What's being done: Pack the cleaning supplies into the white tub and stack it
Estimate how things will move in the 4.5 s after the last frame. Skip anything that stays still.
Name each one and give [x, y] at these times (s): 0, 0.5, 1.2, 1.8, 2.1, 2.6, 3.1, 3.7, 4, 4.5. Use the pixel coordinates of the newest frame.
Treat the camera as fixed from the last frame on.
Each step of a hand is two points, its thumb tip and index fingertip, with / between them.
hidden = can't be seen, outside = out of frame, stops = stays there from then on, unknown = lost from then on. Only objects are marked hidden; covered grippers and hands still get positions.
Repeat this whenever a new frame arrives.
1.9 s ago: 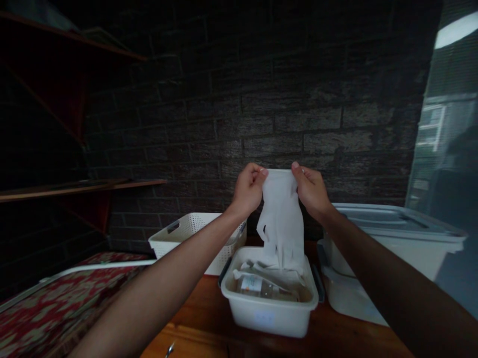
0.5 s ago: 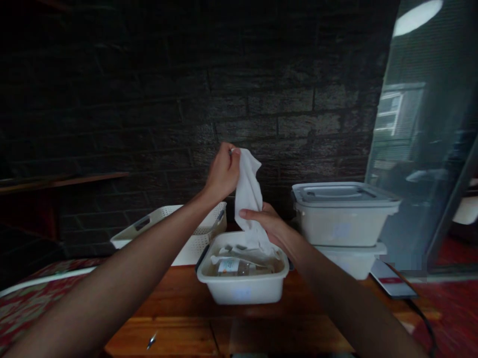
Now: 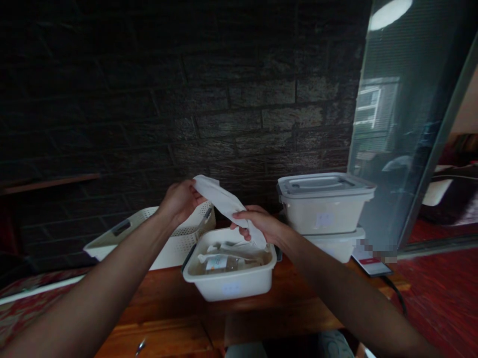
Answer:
white glove: [228, 206] [231, 223] [219, 219] [228, 239] [230, 240] [229, 248] [230, 250] stops
left hand: [198, 184]/[201, 181] [202, 210]/[205, 209] [195, 207]/[192, 214] [217, 225]/[214, 231] [217, 230]/[216, 236] [214, 237]/[217, 230] [210, 249]/[214, 252] [212, 237]/[218, 244] [206, 241]/[210, 245] [202, 236]/[207, 239]
right hand: [234, 218]/[231, 219] [241, 236]/[241, 233] [241, 222]/[249, 226] [245, 234]/[244, 232] [244, 234]/[245, 233] [240, 247]/[246, 244] [254, 250]/[250, 247] [249, 235]/[246, 239] [223, 238]/[221, 247] [223, 230]/[222, 238]

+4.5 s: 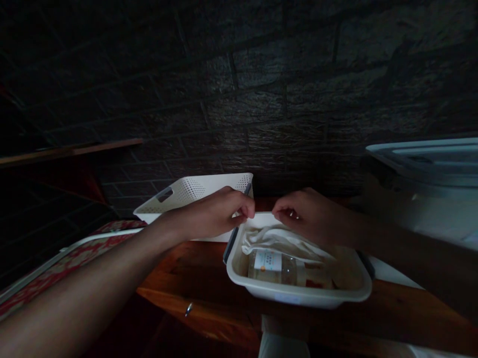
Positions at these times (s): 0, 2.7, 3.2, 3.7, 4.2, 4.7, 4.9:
grey tub lid with handle: [437, 156] outside [433, 53] [289, 216] [289, 239] [289, 243] [289, 245]
left hand: [248, 220]/[255, 225] [454, 109]/[474, 99] unknown

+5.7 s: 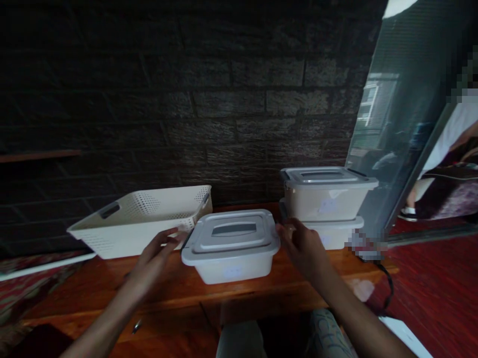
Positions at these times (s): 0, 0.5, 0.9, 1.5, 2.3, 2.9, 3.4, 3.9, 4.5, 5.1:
white plastic tub: [233, 262] [233, 262] [231, 262] [232, 263] [233, 263] [231, 265] [222, 289] [284, 132] [355, 125] [347, 153]
grey tub lid with handle: [233, 233] [233, 233] [231, 234] [232, 236] [233, 235] [231, 235] [222, 250] [272, 85] [353, 93] [345, 126]
left hand: [179, 238]/[179, 232] [183, 244]/[194, 239] [194, 245]/[192, 232] [194, 247]/[190, 232] [194, 247]/[194, 229] [204, 271]/[187, 238] [190, 297]/[166, 258] [223, 152]/[198, 103] [319, 127]/[290, 98] [317, 153]/[290, 128]
right hand: [278, 229]/[280, 229] [279, 234]/[274, 235] [267, 235]/[272, 222] [269, 237]/[275, 222] [268, 237]/[273, 221] [263, 257]/[275, 225] [264, 283]/[275, 228] [343, 123]/[330, 101] [392, 111]/[395, 106] [377, 144]/[375, 139]

